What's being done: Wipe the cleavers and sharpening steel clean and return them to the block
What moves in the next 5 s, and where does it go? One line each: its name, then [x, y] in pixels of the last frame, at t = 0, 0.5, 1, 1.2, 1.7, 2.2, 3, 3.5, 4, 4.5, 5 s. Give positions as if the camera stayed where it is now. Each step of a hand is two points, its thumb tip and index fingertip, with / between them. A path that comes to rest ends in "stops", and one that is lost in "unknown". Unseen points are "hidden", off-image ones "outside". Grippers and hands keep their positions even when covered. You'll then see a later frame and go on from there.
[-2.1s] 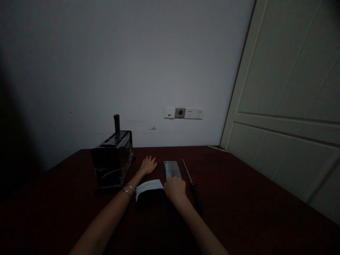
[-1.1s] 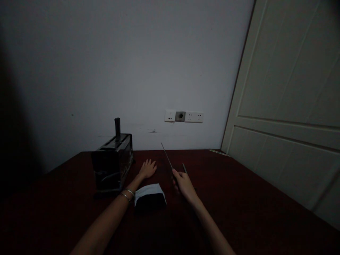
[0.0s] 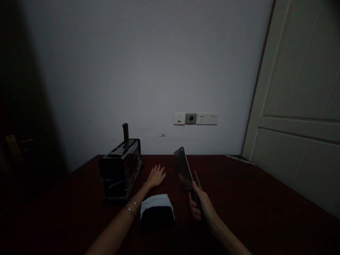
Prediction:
steel cleaver with black handle: [186, 177] [187, 177] [187, 177] [187, 177] [187, 177] [189, 176] [187, 180] [187, 182] [187, 189] stops
black and white cloth: [157, 208] [157, 208] [157, 208] [157, 208] [157, 208] [157, 208] [162, 205] [163, 195] [168, 151] [182, 161] [182, 161]
left hand: [165, 173]/[164, 167] [165, 173]/[164, 168] [165, 173]/[164, 167] [166, 173]/[164, 168] [164, 165]/[166, 162] [173, 207]/[176, 208] [156, 237]/[166, 211] [158, 200]/[164, 197] [167, 152]/[169, 153] [185, 172]/[189, 164] [187, 170]/[190, 164]
right hand: [192, 181]/[190, 197] [192, 181]/[189, 197] [193, 180]/[189, 197] [193, 180]/[190, 197] [194, 180]/[190, 196] [196, 180]/[192, 195] [195, 181]/[192, 195] [196, 181]/[196, 193] [197, 192]/[197, 202] [200, 190]/[199, 202] [200, 192]/[200, 204]

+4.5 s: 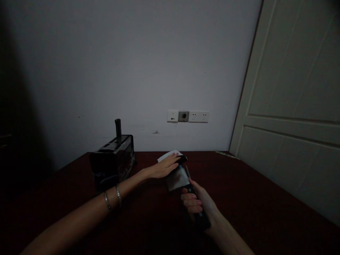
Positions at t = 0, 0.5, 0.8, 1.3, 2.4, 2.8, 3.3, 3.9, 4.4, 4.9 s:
steel cleaver with black handle: [180, 181] [180, 181] [180, 181] [183, 163] [179, 184] [178, 160] [183, 181] [191, 180] [193, 182] [182, 182]
black and white cloth: [174, 157] [174, 156] [175, 156] [182, 171] [173, 156] [183, 171] [176, 156] [178, 160] [182, 164] [174, 154]
left hand: [177, 165]/[181, 158] [178, 163]/[182, 158] [181, 165]/[181, 158] [193, 188]/[193, 176] [183, 166]/[181, 157] [195, 192]/[195, 175] [188, 168]/[185, 157] [189, 182]/[187, 162] [192, 183]/[191, 166] [185, 165]/[182, 154]
right hand: [190, 180]/[188, 191] [190, 182]/[190, 192] [191, 182]/[190, 192] [194, 179]/[196, 187] [190, 185]/[189, 197] [194, 182]/[194, 194] [193, 181]/[193, 194] [197, 180]/[197, 193] [196, 181]/[196, 194] [193, 185]/[193, 197]

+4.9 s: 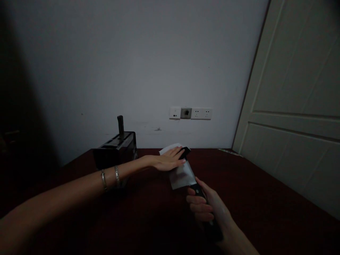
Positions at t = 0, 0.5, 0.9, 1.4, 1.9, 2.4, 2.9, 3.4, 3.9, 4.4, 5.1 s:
steel cleaver with black handle: [184, 178] [180, 159] [187, 182] [179, 181] [182, 180] [182, 173] [180, 169] [180, 165] [177, 163] stops
black and white cloth: [176, 150] [185, 170] [179, 160] [175, 151] [159, 165] [168, 180] [176, 192] [175, 191] [171, 188] stops
left hand: [187, 162]/[184, 151] [196, 194]/[197, 175] [187, 177]/[188, 163] [176, 159]/[177, 150] [161, 158]/[165, 160] [171, 189]/[172, 189] [174, 198]/[170, 201] [176, 193]/[175, 211] [172, 186]/[174, 209] [167, 178]/[175, 186] [172, 177]/[176, 180]
right hand: [195, 181]/[195, 193] [197, 182]/[198, 194] [193, 181]/[194, 193] [192, 183]/[192, 198] [194, 183]/[194, 198] [193, 176]/[194, 191] [189, 171]/[188, 187] [187, 168]/[184, 180] [181, 165]/[178, 179] [178, 166]/[174, 179] [176, 166]/[168, 175]

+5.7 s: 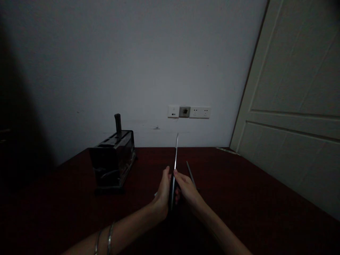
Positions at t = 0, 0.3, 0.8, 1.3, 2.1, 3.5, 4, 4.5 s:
steel cleaver with black handle: [175, 161] [173, 163] [171, 161] [168, 161] [166, 159] [169, 172] [168, 177] [171, 172]
black and white cloth: [156, 194] [156, 194] [156, 194] [176, 191] [193, 176] [174, 150] [173, 158] [173, 146]
right hand: [173, 169]/[168, 179] [177, 169]/[172, 186] [185, 184]/[183, 188] [182, 208]/[170, 203] [194, 165]/[193, 168] [172, 162]/[164, 158] [174, 173]/[163, 170] [171, 153]/[164, 152]

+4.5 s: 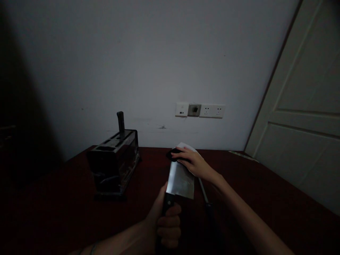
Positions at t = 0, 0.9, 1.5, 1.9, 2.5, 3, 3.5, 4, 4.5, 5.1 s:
steel cleaver with black handle: [180, 186] [181, 190] [179, 162] [179, 184] [175, 182] [177, 184] [175, 166] [178, 178] [174, 181] [173, 188]
black and white cloth: [182, 152] [181, 152] [179, 178] [187, 148] [181, 159] [180, 159] [182, 181] [206, 158] [189, 168] [181, 180]
left hand: [172, 185]/[165, 215] [173, 189]/[168, 224] [168, 183]/[165, 215] [171, 185]/[164, 221] [168, 181]/[162, 217] [169, 184]/[164, 219] [167, 180]/[164, 210] [168, 181]/[166, 212] [178, 204]/[165, 217] [179, 215]/[165, 222]
right hand: [179, 160]/[171, 158] [180, 159]/[173, 156] [180, 191]/[167, 189] [188, 155]/[180, 150] [181, 169]/[171, 164] [180, 168]/[170, 163] [182, 189]/[175, 187] [206, 144]/[202, 144] [189, 167]/[182, 163] [177, 188]/[169, 182]

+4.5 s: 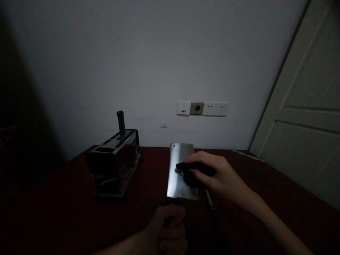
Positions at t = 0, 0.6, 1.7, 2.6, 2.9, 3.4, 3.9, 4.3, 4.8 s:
steel cleaver with black handle: [177, 184] [177, 193] [180, 166] [174, 175] [177, 178] [178, 180] [178, 180] [186, 167] [187, 169]
black and white cloth: [194, 172] [185, 185] [182, 194] [185, 185] [186, 191] [189, 193] [188, 192] [182, 194] [182, 198]
left hand: [182, 210]/[169, 225] [183, 223]/[169, 231] [186, 219]/[164, 230] [182, 212]/[165, 224] [185, 219]/[167, 232] [187, 227]/[169, 240] [187, 228]/[168, 239] [187, 229]/[169, 241] [191, 242]/[169, 252]
right hand: [193, 171]/[186, 166] [181, 193]/[172, 187] [184, 197]/[173, 202] [185, 191]/[176, 194] [189, 201]/[182, 208] [188, 206]/[183, 213] [191, 204]/[184, 211] [180, 210]/[175, 210] [181, 217]/[175, 214]

